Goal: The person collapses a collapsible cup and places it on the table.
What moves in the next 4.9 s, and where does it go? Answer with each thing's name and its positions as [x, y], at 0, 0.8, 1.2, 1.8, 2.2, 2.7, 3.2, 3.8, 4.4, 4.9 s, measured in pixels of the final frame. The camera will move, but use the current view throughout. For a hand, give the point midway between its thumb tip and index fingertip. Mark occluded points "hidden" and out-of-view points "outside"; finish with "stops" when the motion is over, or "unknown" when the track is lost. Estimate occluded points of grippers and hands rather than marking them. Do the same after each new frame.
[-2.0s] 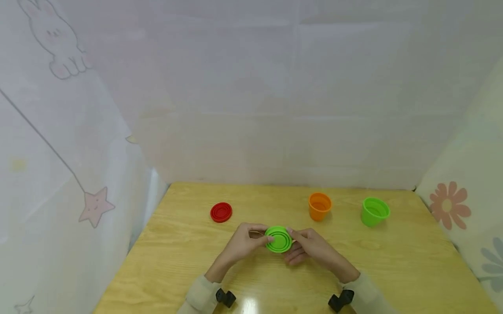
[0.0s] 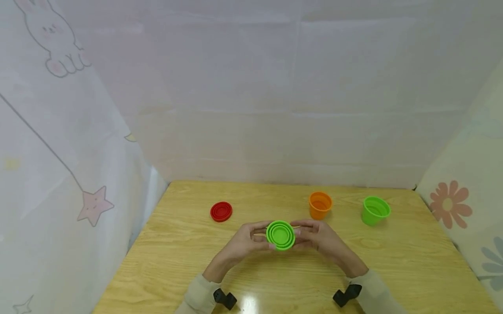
green collapsible cup: [281, 235] [275, 229] [271, 222] [272, 212] stops
left hand: [270, 235] [260, 225] [257, 217] [257, 209] [259, 210] [258, 213] [256, 203] [280, 199] [301, 201] [310, 204]
right hand: [286, 228] [280, 226] [274, 220] [273, 209] [276, 211] [275, 212] [276, 213] [298, 204] [319, 198] [316, 205]

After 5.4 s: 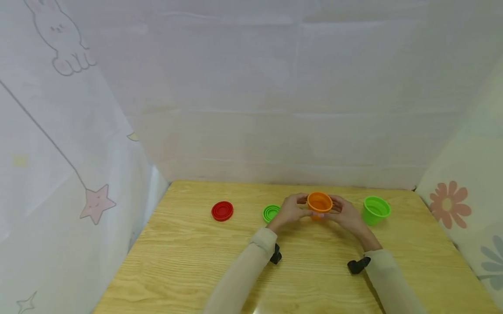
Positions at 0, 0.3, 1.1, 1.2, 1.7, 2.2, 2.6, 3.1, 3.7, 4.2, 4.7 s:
orange collapsible cup: [319, 206] [313, 206] [295, 217] [293, 220] [289, 230] [284, 232] stops
left hand: [309, 205] [302, 203] [285, 214] [283, 217] [279, 226] [274, 227] [274, 225] [274, 227] stops
right hand: [315, 204] [310, 204] [292, 216] [290, 218] [286, 227] [281, 229] [283, 225] [283, 227] [284, 231] [284, 230] [282, 226]

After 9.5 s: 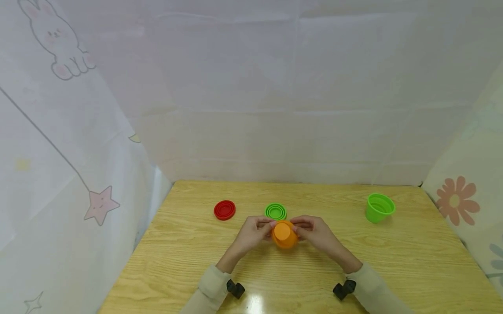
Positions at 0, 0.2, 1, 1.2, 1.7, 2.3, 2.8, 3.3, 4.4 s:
left hand: [271, 224] [269, 221] [278, 231] [277, 231] [266, 218] [269, 225] [271, 225] stops

